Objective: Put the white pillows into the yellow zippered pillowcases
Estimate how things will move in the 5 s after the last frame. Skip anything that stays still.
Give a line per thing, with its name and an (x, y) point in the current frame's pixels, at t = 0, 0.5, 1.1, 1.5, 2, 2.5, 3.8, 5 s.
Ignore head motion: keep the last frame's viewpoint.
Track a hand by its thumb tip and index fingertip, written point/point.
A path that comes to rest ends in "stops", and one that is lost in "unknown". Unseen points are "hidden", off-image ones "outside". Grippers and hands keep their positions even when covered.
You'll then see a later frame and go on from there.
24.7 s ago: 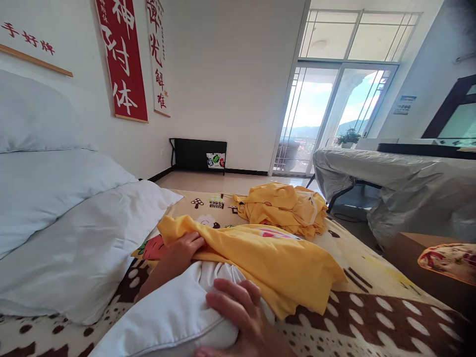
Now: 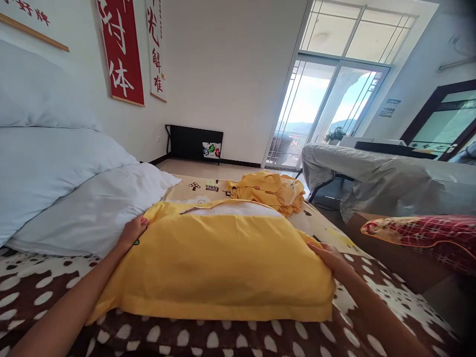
yellow zippered pillowcase: (219, 258) (219, 273) (218, 259) (215, 262) (225, 253) (232, 249) (230, 236) (224, 239)
white pillow: (227, 233) (226, 244) (215, 244) (213, 244) (215, 238) (220, 235) (221, 240) (215, 241)
left hand: (149, 222)/(148, 227) (153, 223)/(155, 224) (253, 225)/(251, 222) (250, 227)/(245, 219) (245, 227)/(246, 219) (243, 223)/(245, 218) (289, 242)/(293, 229) (281, 233)/(289, 228)
right hand: (301, 244)/(299, 250) (324, 260)/(327, 260) (252, 223)/(250, 223) (281, 229)/(277, 229) (270, 209)/(267, 202) (261, 232)/(258, 221) (295, 221)/(287, 215) (291, 220)/(284, 213)

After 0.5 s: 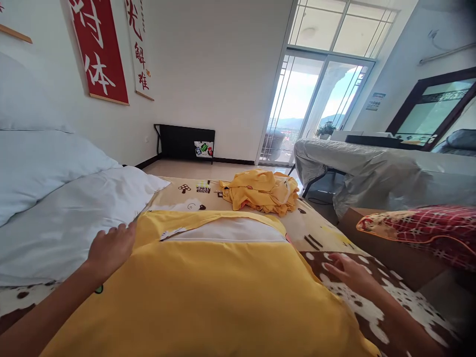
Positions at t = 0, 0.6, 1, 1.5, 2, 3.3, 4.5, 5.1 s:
yellow zippered pillowcase: (208, 288) (208, 269) (205, 273) (215, 263) (222, 258) (220, 244) (213, 247) (214, 247)
white pillow: (216, 253) (204, 252) (202, 252) (203, 247) (208, 243) (209, 249) stops
left hand: (128, 237)/(132, 237) (246, 228)/(243, 224) (242, 231)/(237, 222) (237, 231)/(238, 222) (234, 227)/(237, 222) (284, 246)/(288, 231) (275, 236)/(283, 230) (281, 234)/(284, 230)
right hand: (321, 263)/(324, 262) (245, 225)/(243, 226) (276, 230)/(272, 230) (263, 211)/(259, 203) (254, 238)/(250, 224) (289, 222)/(281, 217) (286, 221)/(277, 214) (288, 223)/(278, 212)

